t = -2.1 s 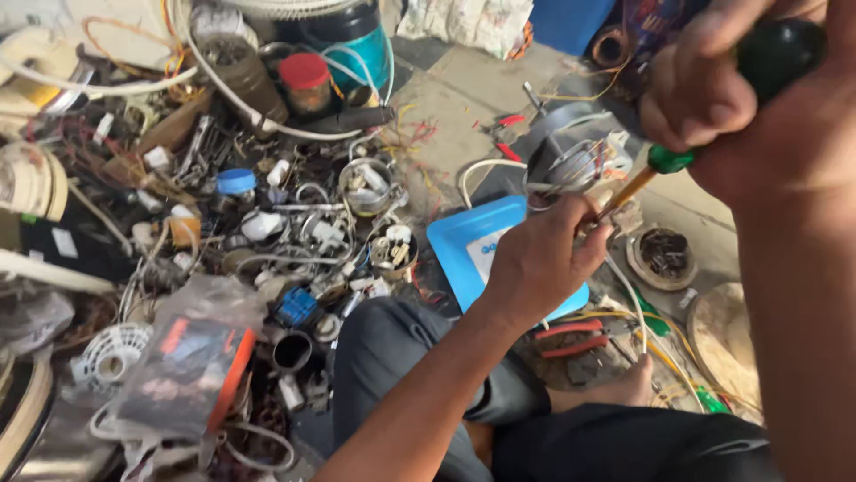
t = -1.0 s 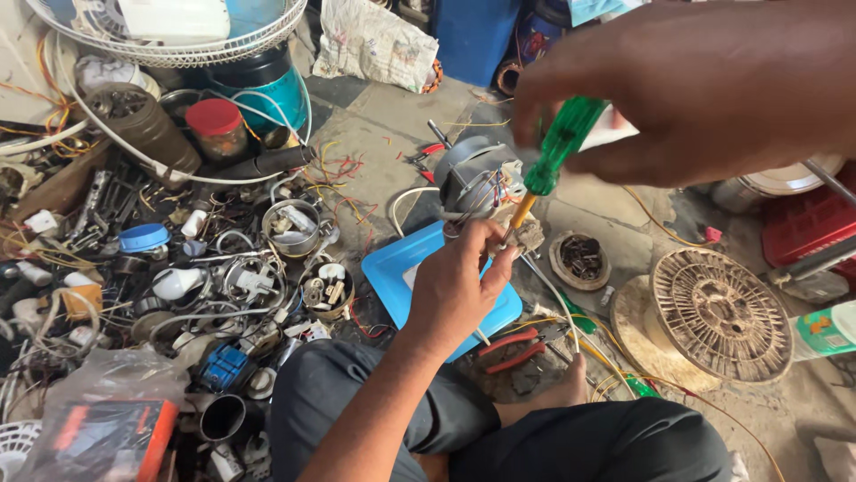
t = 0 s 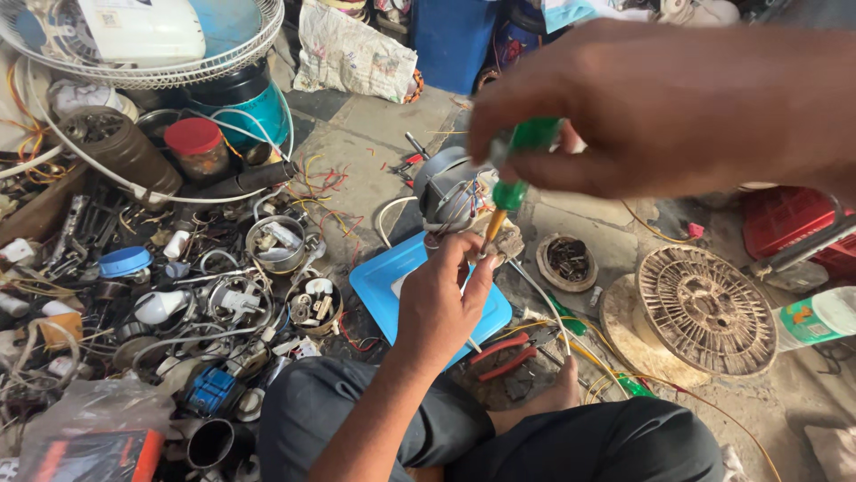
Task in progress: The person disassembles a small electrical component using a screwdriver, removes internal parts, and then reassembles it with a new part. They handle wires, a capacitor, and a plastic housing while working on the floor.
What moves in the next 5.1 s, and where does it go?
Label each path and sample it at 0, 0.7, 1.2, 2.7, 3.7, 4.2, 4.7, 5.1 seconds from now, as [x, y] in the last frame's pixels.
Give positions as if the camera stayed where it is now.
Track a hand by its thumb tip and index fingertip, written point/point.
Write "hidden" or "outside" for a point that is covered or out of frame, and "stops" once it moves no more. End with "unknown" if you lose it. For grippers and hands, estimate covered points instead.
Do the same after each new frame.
green-handled screwdriver: [510, 191] [542, 267] [533, 274] [581, 343] [533, 309] [570, 261] [533, 256] [596, 289]
gray gearbox cover: [506, 240] [499, 241] [496, 235] [547, 330] [520, 300] [537, 277] stops
plastic gear with white shaft: hidden hidden hidden [475, 250] [475, 250] [475, 250] [471, 248] [537, 264]
left hand: [495, 260]/[481, 248] [464, 257]/[465, 246] [485, 250]/[470, 214] [502, 373]/[510, 376] [498, 297]/[510, 280] [448, 340]/[433, 321] [478, 304]/[452, 273] [499, 316]/[472, 291]
right hand: [529, 178]/[504, 139] [499, 268]/[522, 240] [492, 263]/[519, 253] [564, 340]/[566, 335] [528, 321]/[534, 307] [542, 251]/[548, 251] [483, 248]/[486, 234] [568, 249]/[566, 249]

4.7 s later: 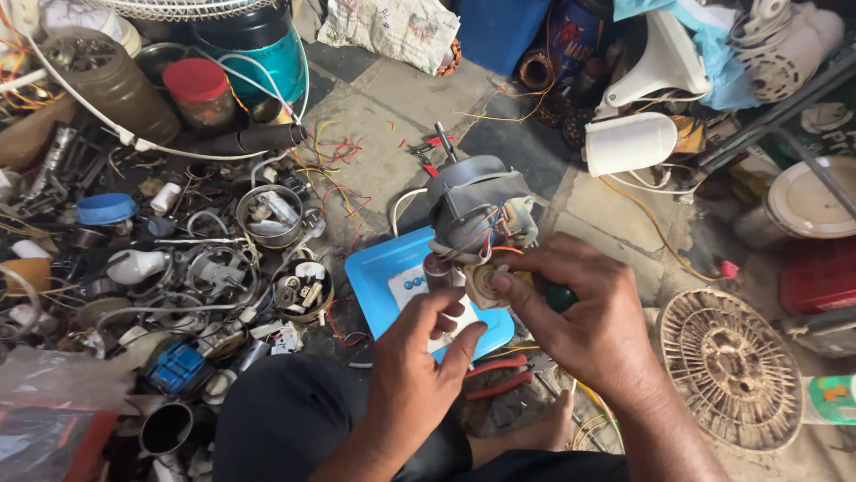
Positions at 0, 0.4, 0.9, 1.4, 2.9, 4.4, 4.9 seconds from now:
green-handled screwdriver: [558, 297] [619, 348] [594, 419] [581, 429] [579, 432] hidden hidden
plastic gear with white shaft: [488, 283] [562, 312] [557, 381] [549, 381] [537, 373] hidden hidden
left hand: [482, 331]/[459, 291] [505, 357]/[479, 325] [570, 403]/[552, 344] [552, 403]/[540, 348] [494, 380]/[492, 364] [369, 298]/[372, 274] [327, 246]/[320, 222]
right hand: [500, 276]/[507, 260] [600, 294]/[596, 292] [584, 360]/[567, 355] [572, 375]/[556, 366] [559, 373]/[542, 379] unknown

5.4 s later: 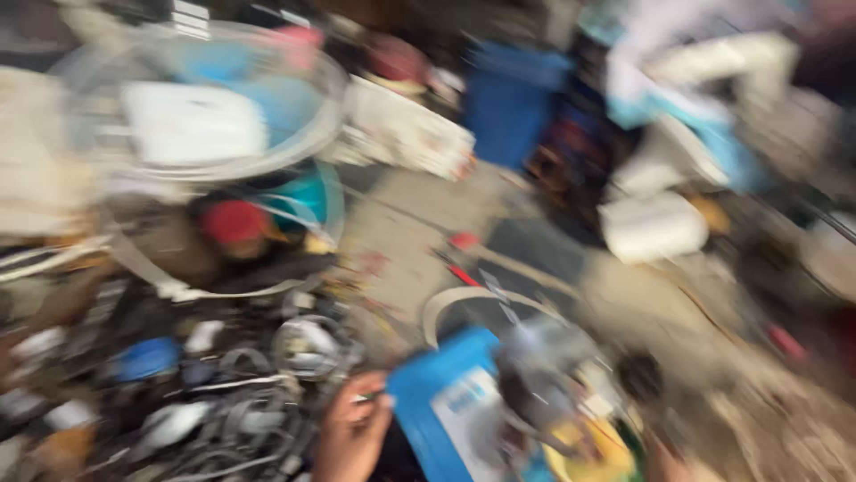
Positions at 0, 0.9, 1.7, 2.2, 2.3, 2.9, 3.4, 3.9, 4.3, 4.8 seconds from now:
table fan with blue base and exposed motor: [535, 408] [535, 408] [535, 408] [511, 379] [520, 390] [520, 385] [525, 371] [563, 361] [561, 342] [543, 341]
left hand: [389, 402]/[379, 379] [366, 445]/[362, 418] [426, 360]/[423, 335] [461, 224]/[492, 261] [478, 231]/[489, 262] [472, 246]/[493, 242] [397, 267]/[414, 273] [293, 441]/[311, 436] outside outside
right hand: [653, 424]/[662, 426] outside [634, 474]/[639, 451] [514, 454]/[601, 365] [505, 450]/[599, 360] [510, 431]/[594, 345] [553, 393]/[601, 310] [590, 376]/[652, 342] [584, 350]/[635, 318] outside/[812, 475]

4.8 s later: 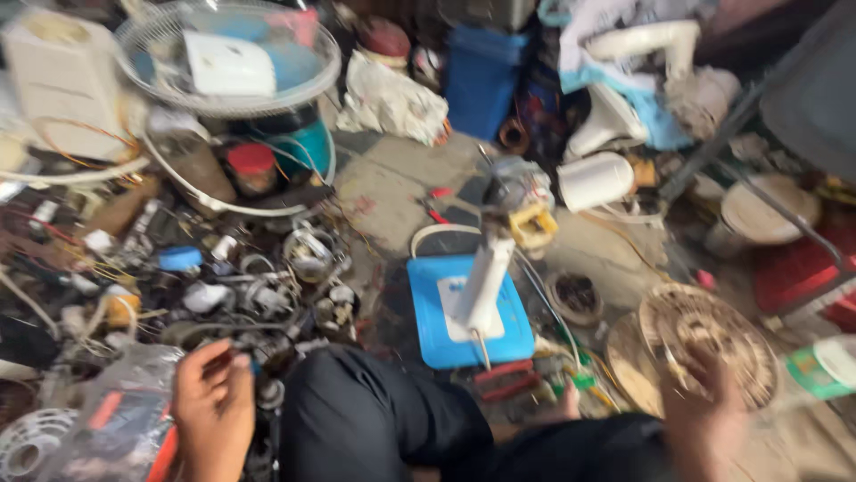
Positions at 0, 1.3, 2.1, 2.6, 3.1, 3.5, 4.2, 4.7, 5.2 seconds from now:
gray cloth bag of parts: hidden hidden [355, 162] [389, 196] [391, 287] [396, 285] [409, 278] [409, 258] [396, 267]
crumpled newspaper bundle: [391, 102] [391, 102] [419, 129] [409, 145] stops
left hand: [244, 358]/[223, 343] [355, 126]/[334, 108] [409, 164]/[405, 162] [386, 286]/[383, 283] [485, 435]/[482, 439] [471, 427]/[474, 414] [423, 236]/[412, 212] [353, 239]/[353, 224] [374, 261]/[384, 221]
right hand: [666, 368]/[694, 347] [484, 263]/[472, 248] [489, 285]/[473, 264] [494, 268]/[475, 252] unknown

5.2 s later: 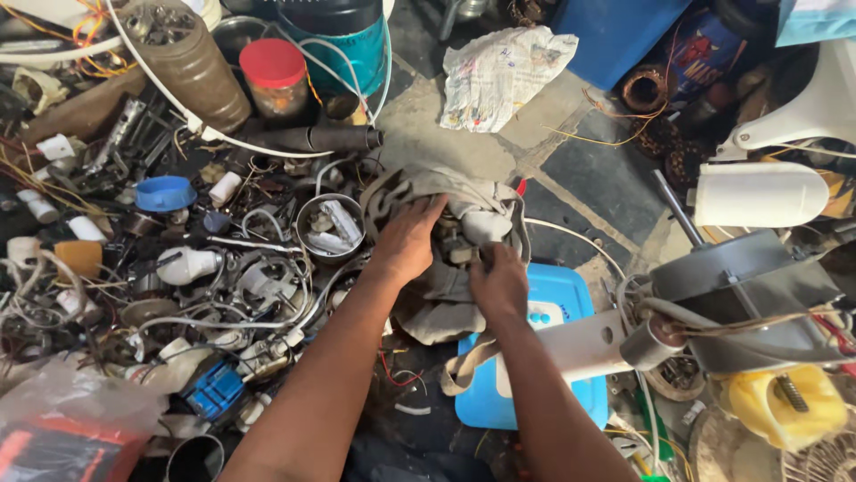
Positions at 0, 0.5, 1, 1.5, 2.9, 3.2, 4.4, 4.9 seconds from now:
gray cloth bag of parts: [448, 248] [449, 255] [450, 261] [449, 264] [448, 268] [450, 270] [449, 270] [443, 273]
cream plastic gearbox housing: hidden hidden [448, 228] [433, 232] [398, 228] [397, 229] [427, 254] [424, 261]
gray gearbox with brown wheel: hidden hidden hidden hidden [480, 236] [456, 231] [482, 259] [502, 280]
left hand: [423, 237]/[447, 188] [418, 236]/[443, 183] [456, 247]/[444, 199] [441, 224]/[437, 202] [403, 246]/[391, 212] [407, 248]/[392, 215] [437, 261]/[405, 197] [450, 243]/[448, 220]
right hand: [476, 260]/[495, 244] [484, 283]/[506, 255] [473, 305]/[478, 288] [475, 311]/[486, 278] [479, 256]/[497, 224] [439, 238]/[457, 224] [493, 284]/[501, 267] [512, 300]/[512, 282]

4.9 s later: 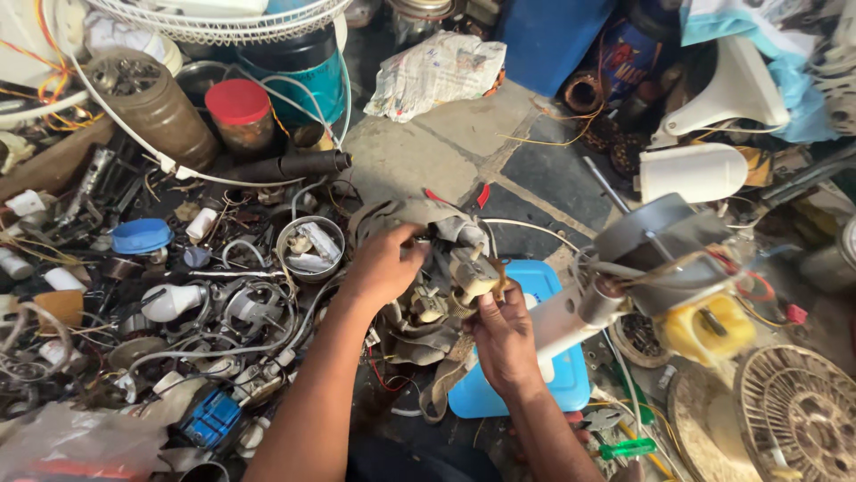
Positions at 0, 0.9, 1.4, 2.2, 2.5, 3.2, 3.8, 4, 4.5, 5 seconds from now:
gray cloth bag of parts: [421, 278] [429, 281] [429, 281] [429, 281] [429, 281] [421, 277] [426, 275] [426, 275] [424, 274] [429, 252]
cream plastic gearbox housing: [402, 271] [398, 287] [391, 277] [389, 277] [388, 278] [387, 287] [393, 282] [409, 281] hidden hidden
gray gearbox with brown wheel: [476, 277] [487, 312] [479, 356] [470, 349] [478, 337] [471, 334] [465, 331] stops
left hand: [424, 250]/[420, 229] [402, 235]/[406, 232] [385, 269]/[371, 253] [376, 273]/[368, 254] [375, 272]/[365, 253] [371, 265]/[356, 248] [403, 277]/[386, 255] [410, 274]/[399, 251] [401, 249]/[389, 230] [417, 258]/[421, 255]
right hand: [487, 294]/[485, 278] [504, 322]/[495, 307] [481, 368]/[487, 357] [486, 356]/[475, 350] [484, 351]/[484, 342] [462, 298]/[469, 276] [450, 323]/[452, 305] [459, 364]/[458, 349] [432, 254]/[432, 231] [457, 233]/[460, 190]

